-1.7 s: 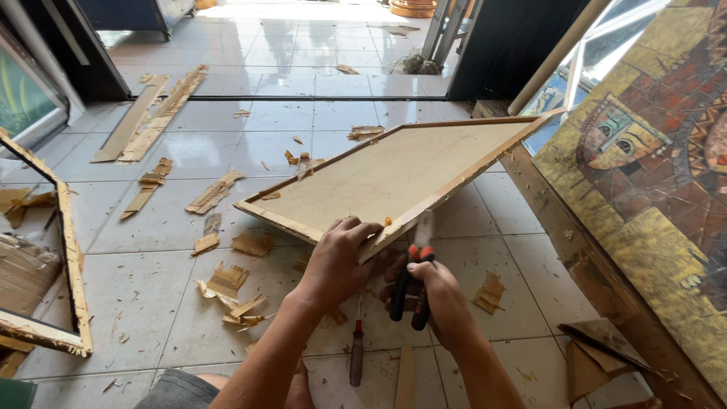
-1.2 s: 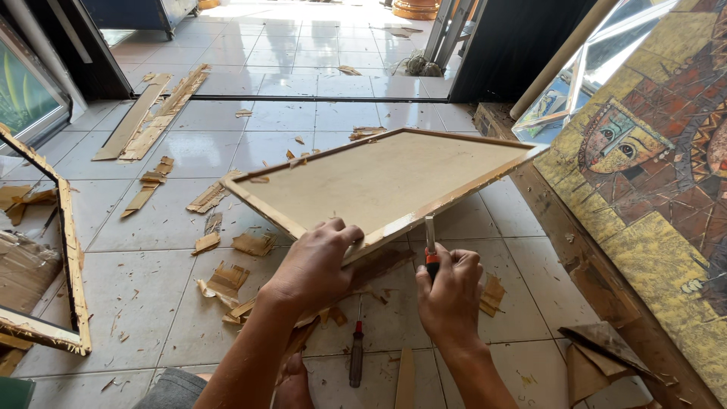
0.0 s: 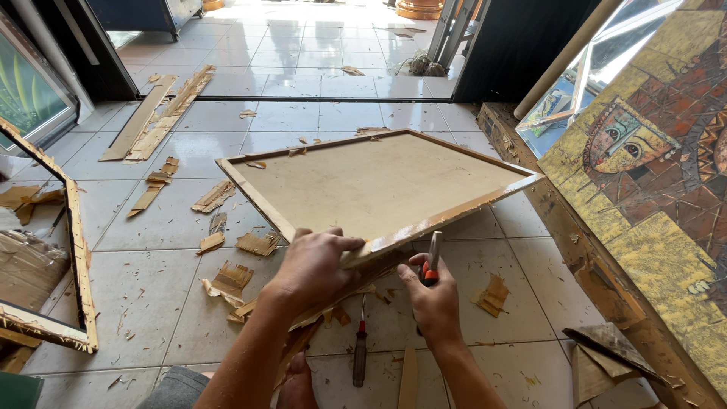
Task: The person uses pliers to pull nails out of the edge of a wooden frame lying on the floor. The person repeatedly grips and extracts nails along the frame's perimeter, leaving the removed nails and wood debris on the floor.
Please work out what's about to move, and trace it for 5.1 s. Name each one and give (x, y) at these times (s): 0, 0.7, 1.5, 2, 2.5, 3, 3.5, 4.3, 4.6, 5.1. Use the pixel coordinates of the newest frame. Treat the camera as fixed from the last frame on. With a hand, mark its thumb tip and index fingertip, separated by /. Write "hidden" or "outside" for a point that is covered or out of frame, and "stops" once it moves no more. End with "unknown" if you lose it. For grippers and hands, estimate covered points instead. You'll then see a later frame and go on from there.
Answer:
wooden frame with plywood backing: (373, 185) (367, 184) (376, 181) (377, 174) (356, 192) (358, 188) (365, 191) (340, 200) (336, 215) (321, 240)
pliers with black and orange handles: (431, 270) (387, 244) (470, 184) (502, 206) (440, 226) (490, 205) (584, 180) (455, 212) (444, 230) (467, 213)
long strip of brown tape: (471, 206) (463, 205) (439, 182) (465, 188) (457, 197) (473, 184) (527, 177) (479, 205) (428, 254) (440, 242)
left hand: (362, 271)/(366, 245) (360, 271)/(362, 250) (350, 262)/(352, 236) (332, 251)/(333, 226) (272, 273)/(295, 251) (302, 264)/(316, 245) (284, 266)/(305, 248) (263, 269)/(270, 257) (265, 251)/(274, 246) (365, 314)/(359, 288)
right hand: (402, 267)/(409, 267) (381, 253)/(384, 240) (450, 170)/(456, 183) (498, 184)/(496, 188) (410, 216)/(413, 221) (482, 178)/(486, 180) (574, 165)/(579, 168) (434, 205)/(444, 208) (424, 231)/(432, 232) (443, 199)/(451, 205)

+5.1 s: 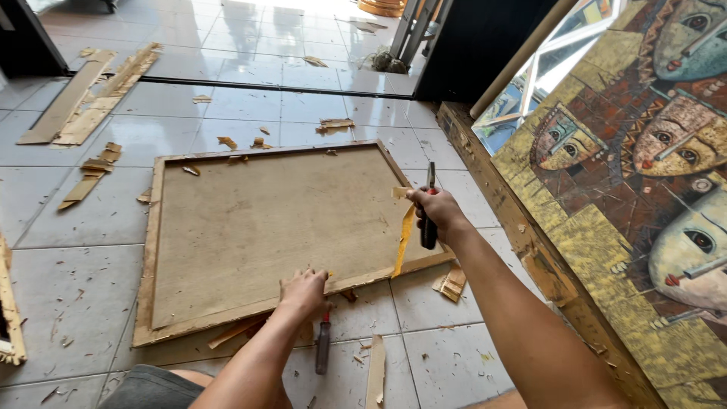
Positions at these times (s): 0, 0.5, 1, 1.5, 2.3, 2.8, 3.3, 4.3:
wooden frame with plywood backing: (284, 233) (285, 231) (297, 220) (321, 192) (338, 194) stops
pliers with black and orange handles: (429, 204) (558, 260) (410, 283) (415, 227) (351, 267) (357, 267) stops
long strip of brown tape: (404, 233) (518, 250) (462, 281) hidden hidden hidden hidden hidden
left hand: (331, 306)/(325, 281) (319, 305)/(312, 287) (330, 270)/(325, 262) (265, 248)/(270, 236) (313, 247)/(325, 245) (321, 250)/(331, 247) (327, 245)/(335, 233) (327, 245)/(335, 230)
right hand: (407, 192)/(415, 197) (546, 235)/(548, 245) (399, 258)/(402, 255) (415, 205)/(415, 204) (354, 268)/(352, 262) (370, 255)/(353, 271) (367, 242)/(355, 262) (357, 252)/(353, 234)

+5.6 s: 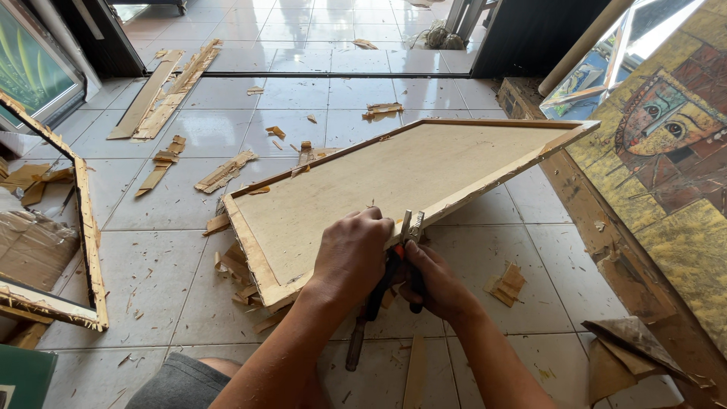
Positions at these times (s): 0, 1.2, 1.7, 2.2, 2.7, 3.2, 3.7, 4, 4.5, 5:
wooden frame with plywood backing: (392, 187) (397, 176) (397, 176) (399, 176) (395, 175) (391, 170) stops
pliers with black and orange handles: (402, 258) (403, 268) (394, 266) (397, 265) (413, 242) (404, 242) (398, 243) (397, 235) stops
long strip of brown tape: hidden hidden hidden hidden hidden (391, 321) (395, 325) (385, 305) (382, 307) (382, 312)
left hand: (380, 246)/(389, 233) (358, 238)/(361, 229) (377, 251)/(375, 236) (369, 249)/(375, 235) (360, 253)/(367, 235) (356, 232)/(348, 228) (353, 238)/(353, 221) (350, 236)/(353, 220) (342, 238)/(347, 223) (342, 239)/(345, 221)
right hand: (407, 238)/(395, 261) (396, 237)/(392, 270) (391, 240)/(377, 266) (382, 242)/(385, 269) (388, 235)/(401, 259) (400, 243)/(384, 230) (401, 233)/(385, 242) (394, 218)/(385, 229) (395, 225)/(379, 234) (395, 217)/(375, 233)

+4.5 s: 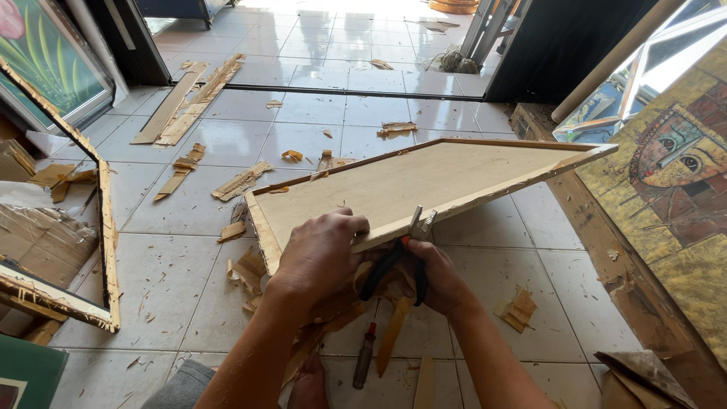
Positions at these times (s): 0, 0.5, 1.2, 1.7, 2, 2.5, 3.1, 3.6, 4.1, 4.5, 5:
wooden frame with plywood backing: (411, 187) (410, 189) (409, 186) (398, 192) (377, 197) (395, 211) (409, 214) (408, 209) (404, 204) stops
pliers with black and orange handles: (407, 252) (410, 251) (413, 245) (424, 247) (403, 258) (429, 270) (429, 273) (427, 276) (407, 283) (412, 287) (416, 283)
long strip of brown tape: (394, 324) (393, 329) (391, 301) (390, 320) (388, 338) (409, 352) (431, 352) (416, 347) (403, 353) (388, 372) (402, 344)
left hand: (359, 253)/(365, 238) (359, 253)/(362, 236) (356, 247)/(361, 231) (313, 256)/(320, 236) (346, 241)/(355, 231) (393, 257)/(395, 241) (396, 267)/(402, 246) (387, 257)/(390, 240) (375, 253)/(381, 242) (379, 255)/(384, 245) (376, 249)/(383, 239)
right hand: (411, 242)/(395, 250) (411, 234)/(390, 249) (408, 238)/(412, 267) (441, 225)/(421, 238) (401, 232)/(388, 251) (444, 249)/(425, 270) (442, 245)/(425, 275) (443, 244)/(425, 273) (424, 251)/(393, 273) (424, 250)/(401, 279) (404, 292)/(399, 276)

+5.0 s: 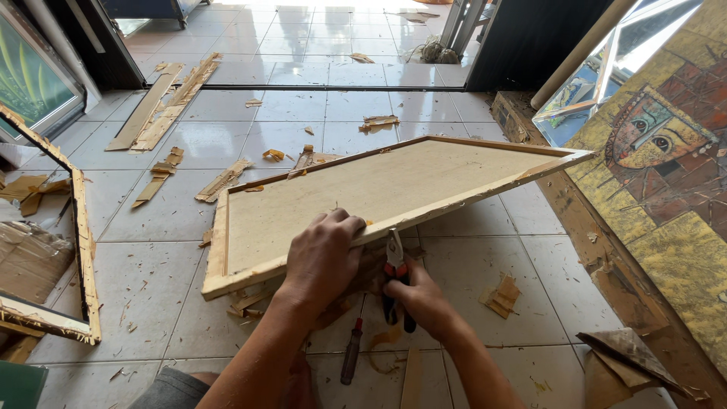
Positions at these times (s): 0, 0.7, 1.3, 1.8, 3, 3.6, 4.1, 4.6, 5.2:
wooden frame with plywood backing: (381, 198) (380, 199) (391, 203) (384, 198) (385, 200) (378, 188) (374, 186) (370, 182) (362, 197)
pliers with black and orange handles: (398, 276) (394, 269) (409, 266) (420, 257) (405, 259) (426, 250) (419, 245) (409, 246) (397, 257)
long strip of brown tape: (386, 337) (390, 325) (391, 320) (392, 316) (381, 325) (390, 322) (390, 321) (393, 321) (388, 342)
left hand: (355, 244)/(362, 233) (358, 248)/(364, 236) (372, 260)/(377, 237) (358, 244)/(364, 226) (362, 253)/(366, 232) (340, 235)/(349, 215) (328, 227)/(327, 225) (323, 221)/(347, 214) (346, 245)/(355, 207)
right hand: (386, 286)/(381, 270) (392, 266)/(383, 270) (399, 246)/(392, 269) (415, 243)/(415, 263) (385, 234)/(390, 269) (421, 260)/(411, 245) (429, 238)/(421, 231) (417, 241)/(405, 216) (404, 256)/(391, 235)

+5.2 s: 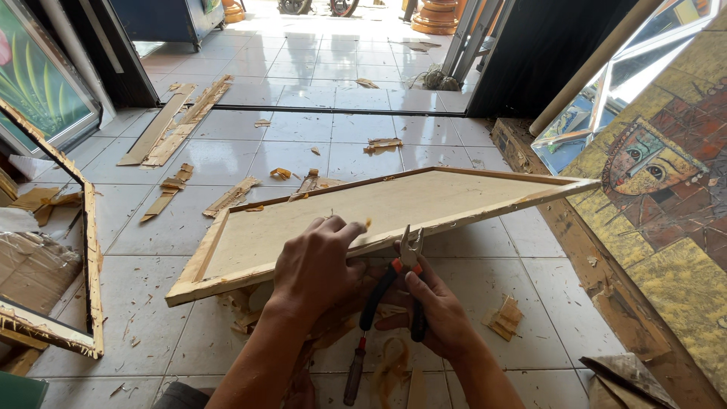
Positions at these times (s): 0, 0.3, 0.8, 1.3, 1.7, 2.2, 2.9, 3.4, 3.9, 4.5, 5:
wooden frame with plywood backing: (369, 217) (367, 219) (371, 220) (372, 221) (373, 220) (371, 219) (368, 215) (374, 219) (372, 240) (379, 214) (380, 216)
pliers with black and orange handles: (402, 276) (406, 269) (407, 269) (413, 276) (409, 267) (415, 259) (418, 273) (406, 286) (415, 338) (416, 349) (420, 332)
long strip of brown tape: (392, 361) (386, 376) stops
left hand: (353, 263)/(362, 227) (364, 264)/(347, 252) (368, 268)/(355, 256) (366, 264)/(355, 250) (364, 265)/(354, 251) (361, 261)/(351, 246) (358, 244)/(364, 235) (374, 264)/(347, 262) (367, 311)/(361, 301) (367, 265)/(347, 251) (362, 248)/(341, 252)
right hand: (409, 275)/(396, 255) (414, 266)/(393, 260) (408, 258)/(383, 277) (406, 263)/(407, 289) (420, 251)/(394, 267) (401, 256)/(409, 284) (409, 261)/(406, 283) (387, 281)/(395, 298) (414, 355)/(426, 338) (418, 369)/(433, 346) (412, 336)/(421, 350)

